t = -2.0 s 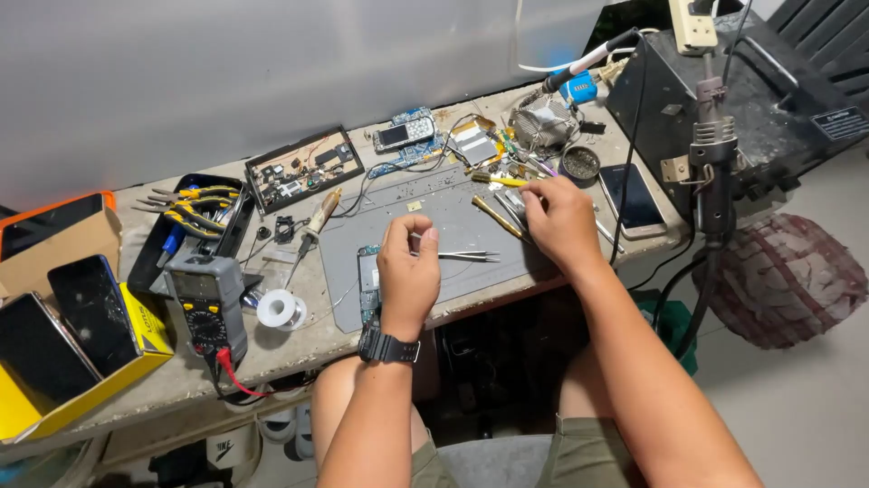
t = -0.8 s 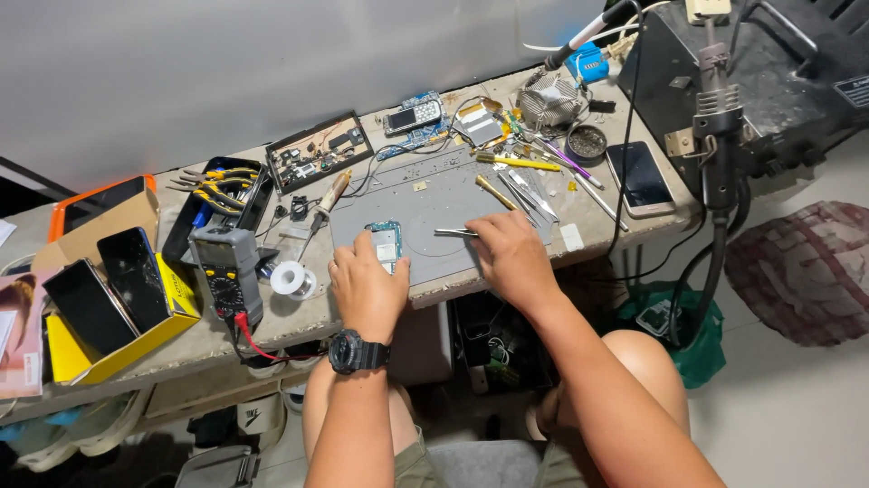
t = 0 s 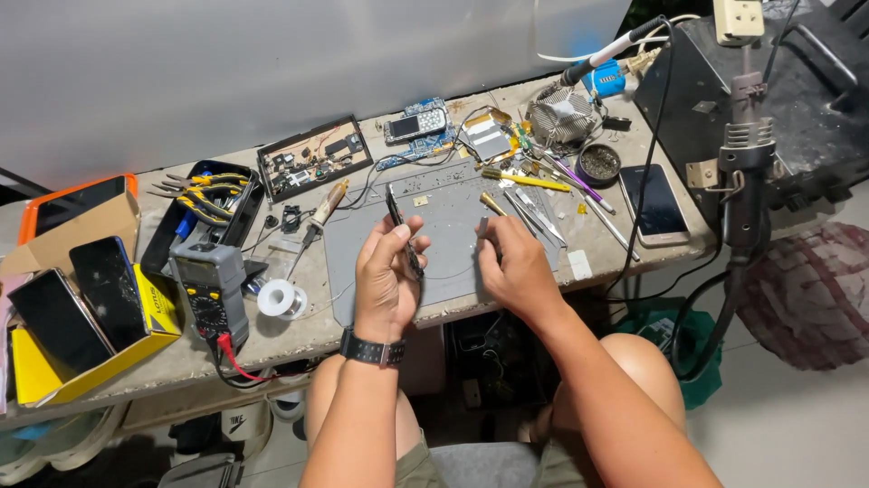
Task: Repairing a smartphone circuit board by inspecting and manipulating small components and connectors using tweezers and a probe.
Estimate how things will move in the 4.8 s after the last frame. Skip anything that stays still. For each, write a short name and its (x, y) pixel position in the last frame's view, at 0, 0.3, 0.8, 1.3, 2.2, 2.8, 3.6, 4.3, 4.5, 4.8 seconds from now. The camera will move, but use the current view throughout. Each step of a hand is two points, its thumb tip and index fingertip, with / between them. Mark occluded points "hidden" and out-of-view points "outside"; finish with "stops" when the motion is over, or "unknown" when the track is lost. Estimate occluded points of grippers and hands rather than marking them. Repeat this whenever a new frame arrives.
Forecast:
opened smartphone with blue circuit board: (403, 233) (408, 228) (437, 243) (432, 233) (413, 246) (409, 249) (406, 250) (399, 246) stops
metal tweezers: (485, 230) (502, 228) (517, 235) (505, 238) (479, 279) (468, 285) stops
left hand: (405, 230)/(399, 216) (417, 221)/(402, 210) (425, 227)/(426, 220) (423, 226)/(421, 215) (376, 217)/(415, 207) (377, 215)/(411, 213) (380, 217)/(407, 221) (374, 209)/(406, 206) (366, 212)/(403, 201) (369, 214)/(405, 201)
right hand: (486, 241)/(480, 236) (491, 235)/(493, 223) (497, 242)/(507, 226) (483, 244)/(490, 234) (457, 277)/(469, 271) (442, 280)/(451, 279) stops

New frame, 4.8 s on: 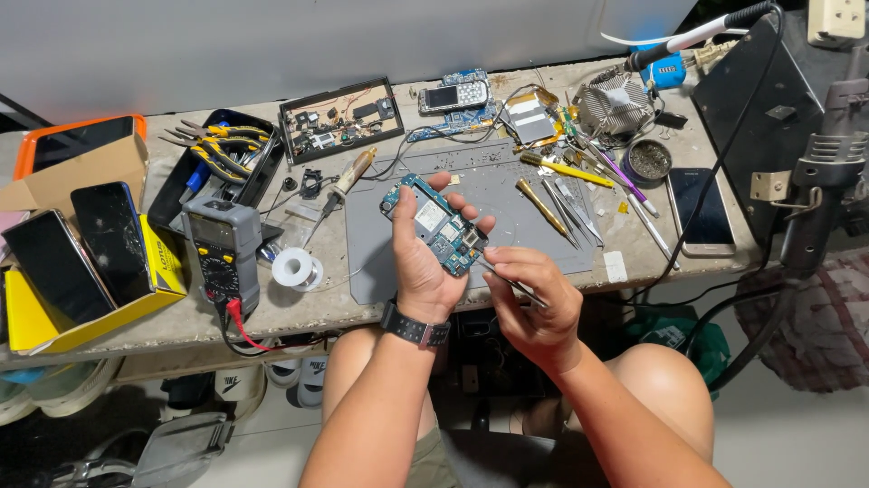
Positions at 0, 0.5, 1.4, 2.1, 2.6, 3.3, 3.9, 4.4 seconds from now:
opened smartphone with blue circuit board: (434, 225) (436, 224) (435, 225) (440, 224) (456, 230) (459, 231) (456, 231) (449, 231)
metal tweezers: (513, 283) (518, 276) (531, 261) (541, 261) (562, 250) (554, 245) (551, 248) (541, 254)
left hand: (406, 190)/(444, 179) (408, 189)/(447, 178) (407, 190)/(446, 179) (392, 190)/(458, 177) (411, 191)/(485, 194) (414, 191)/(488, 196) (412, 191)/(479, 184) (402, 192)/(468, 186)
right hand: (483, 270)/(492, 270) (494, 265)/(504, 266) (507, 259)/(521, 251) (513, 259)/(531, 250) (536, 249)/(550, 240) (530, 246)/(541, 238) (528, 249)/(540, 242) (513, 256)/(528, 249)

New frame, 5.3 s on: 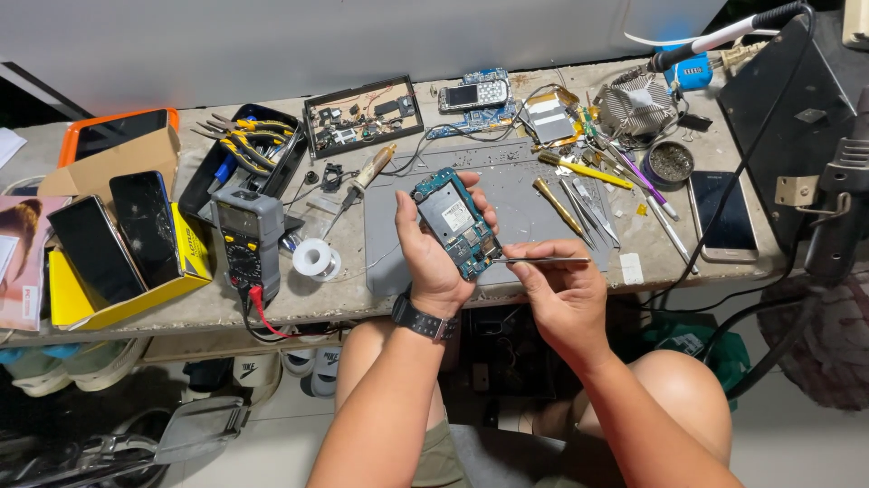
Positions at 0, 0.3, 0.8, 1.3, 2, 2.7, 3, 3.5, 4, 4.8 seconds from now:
opened smartphone with blue circuit board: (456, 224) (458, 223) (467, 228) (469, 229) (465, 228) (459, 228) (467, 212) (479, 213) (492, 215) (480, 225)
metal tweezers: (546, 260) (545, 260) (530, 279) (526, 280) (541, 267) (583, 253) (548, 259) (562, 247) (572, 244) (546, 269)
left hand: (397, 192)/(474, 178) (402, 192)/(476, 177) (422, 190)/(490, 188) (423, 189)/(493, 190) (421, 191)/(487, 188) (426, 178)/(457, 197) (444, 183)/(457, 180) (482, 197)/(471, 187) (501, 206)/(499, 206) (474, 190)/(472, 202)
right hand: (516, 263)/(532, 255) (516, 263)/(532, 258) (493, 284)/(508, 277) (493, 281)/(504, 276) (510, 270)/(523, 264) (549, 252)/(556, 251) (520, 266)/(518, 249) (531, 244)/(529, 238) (538, 242)/(536, 247) (513, 265)/(510, 255)

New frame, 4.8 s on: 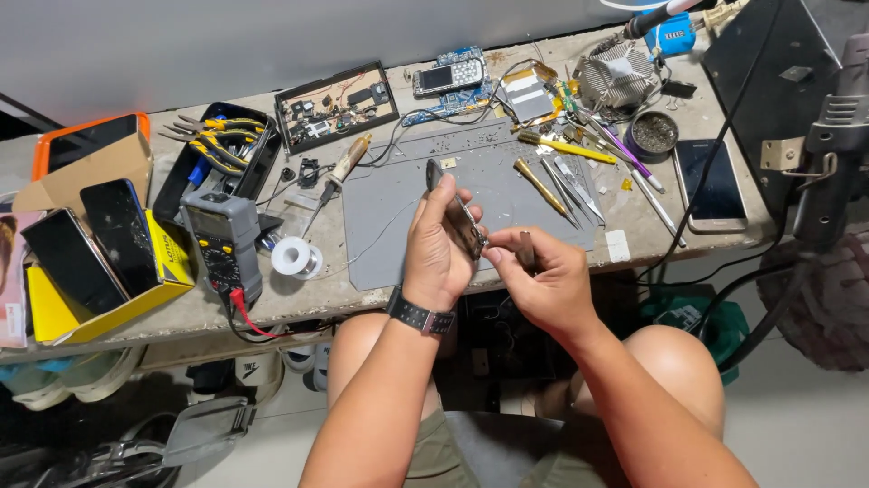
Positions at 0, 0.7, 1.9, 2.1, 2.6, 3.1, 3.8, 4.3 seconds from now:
opened smartphone with blue circuit board: (458, 211) (467, 214) (435, 211) (431, 209) (407, 203) (397, 201) (416, 192) (423, 198)
metal tweezers: (527, 252) (530, 259) (530, 261) (535, 251) (552, 205) (484, 159) hidden hidden
tiny phone component: hidden (489, 251) (489, 246) (497, 240) (522, 195) hidden hidden hidden
left hand: (449, 176)/(449, 188) (465, 180)/(469, 182) (406, 188)/(447, 160) (402, 186)/(445, 159) (374, 186)/(419, 159) (362, 183)/(410, 152) (386, 180)/(430, 142) (382, 183)/(427, 141)
right hand: (494, 250)/(489, 240) (495, 250)/(488, 248) (499, 250)/(490, 247) (506, 243)/(497, 242) (529, 199)/(526, 197) (483, 170)/(487, 171) unknown

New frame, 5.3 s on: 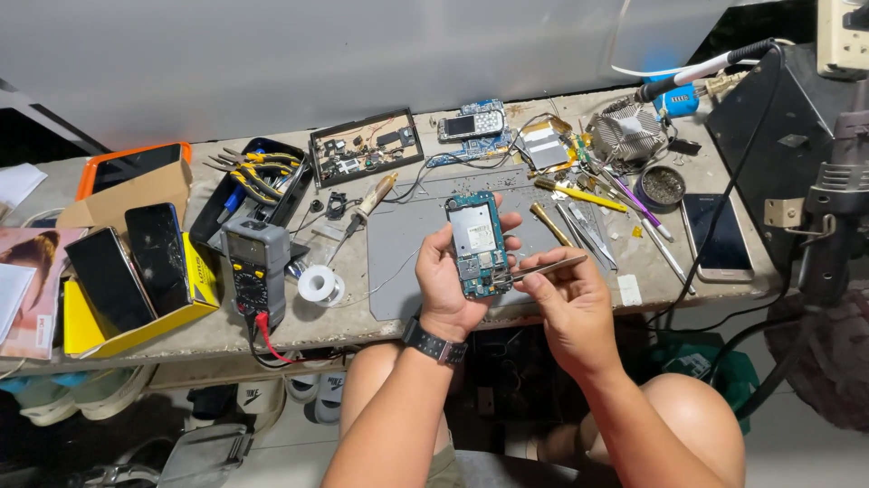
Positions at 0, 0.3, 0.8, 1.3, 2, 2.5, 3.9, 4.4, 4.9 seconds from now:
opened smartphone with blue circuit board: (478, 245) (482, 247) (500, 257) (514, 269) (521, 275) (519, 275) (513, 263) (511, 263) (502, 254)
metal tweezers: (546, 268) (556, 266) (592, 250) (613, 244) (618, 245) (610, 251) (594, 254) stops
left hand: (448, 228)/(497, 197) (450, 231)/(501, 201) (471, 234)/(525, 213) (494, 242)/(549, 242) (503, 245)/(552, 259) (503, 243)/(549, 261) (523, 246)/(528, 243) (518, 247)/(523, 243) (474, 225)/(524, 218)
right hand: (533, 273)/(546, 258) (545, 271)/(555, 256) (581, 253)/(594, 242) (603, 242)/(618, 235) (604, 243)/(618, 238) (595, 248)/(608, 247) (580, 253)/(591, 248) (576, 255)/(587, 250) (584, 254)/(592, 247)

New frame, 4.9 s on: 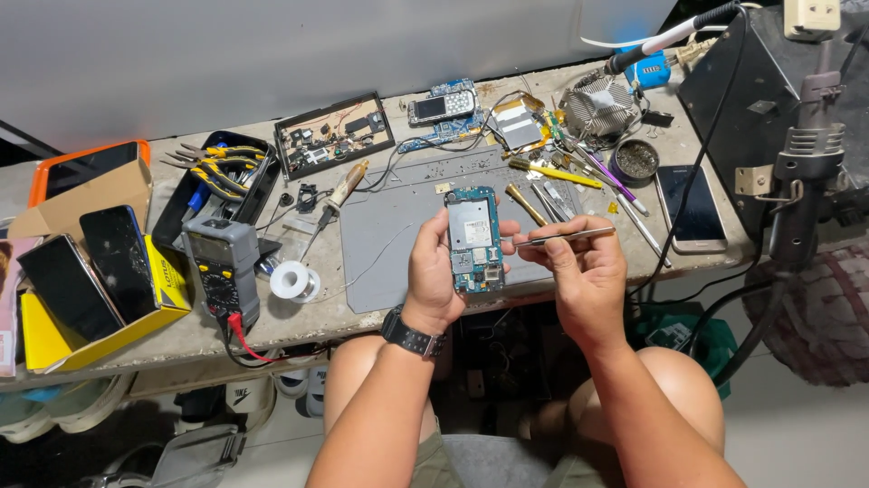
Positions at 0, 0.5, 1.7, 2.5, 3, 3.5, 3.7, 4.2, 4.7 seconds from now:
opened smartphone with blue circuit board: (475, 240) (467, 232) (433, 233) (442, 232) (437, 231) (433, 229) (443, 228) (515, 215) (520, 233)
metal tweezers: (566, 237) (556, 243) (506, 285) (506, 273) (521, 279) (520, 274) (536, 270) (615, 232) (609, 241)
left hand: (445, 212)/(496, 202) (431, 209)/(480, 191) (381, 214)/(434, 191) (383, 228)/(431, 207) (380, 230)/(421, 202) (381, 232)/(416, 200) (393, 236)/(424, 207) (496, 244)/(479, 197) (535, 269)/(513, 211)
right hand: (556, 236)/(565, 228) (544, 244)/(556, 236) (487, 283)/(500, 279) (491, 277)/(505, 279) (504, 276)/(520, 278) (504, 270)/(519, 272) (515, 260)/(531, 264) (601, 222)/(618, 225) (591, 231)/(607, 231)

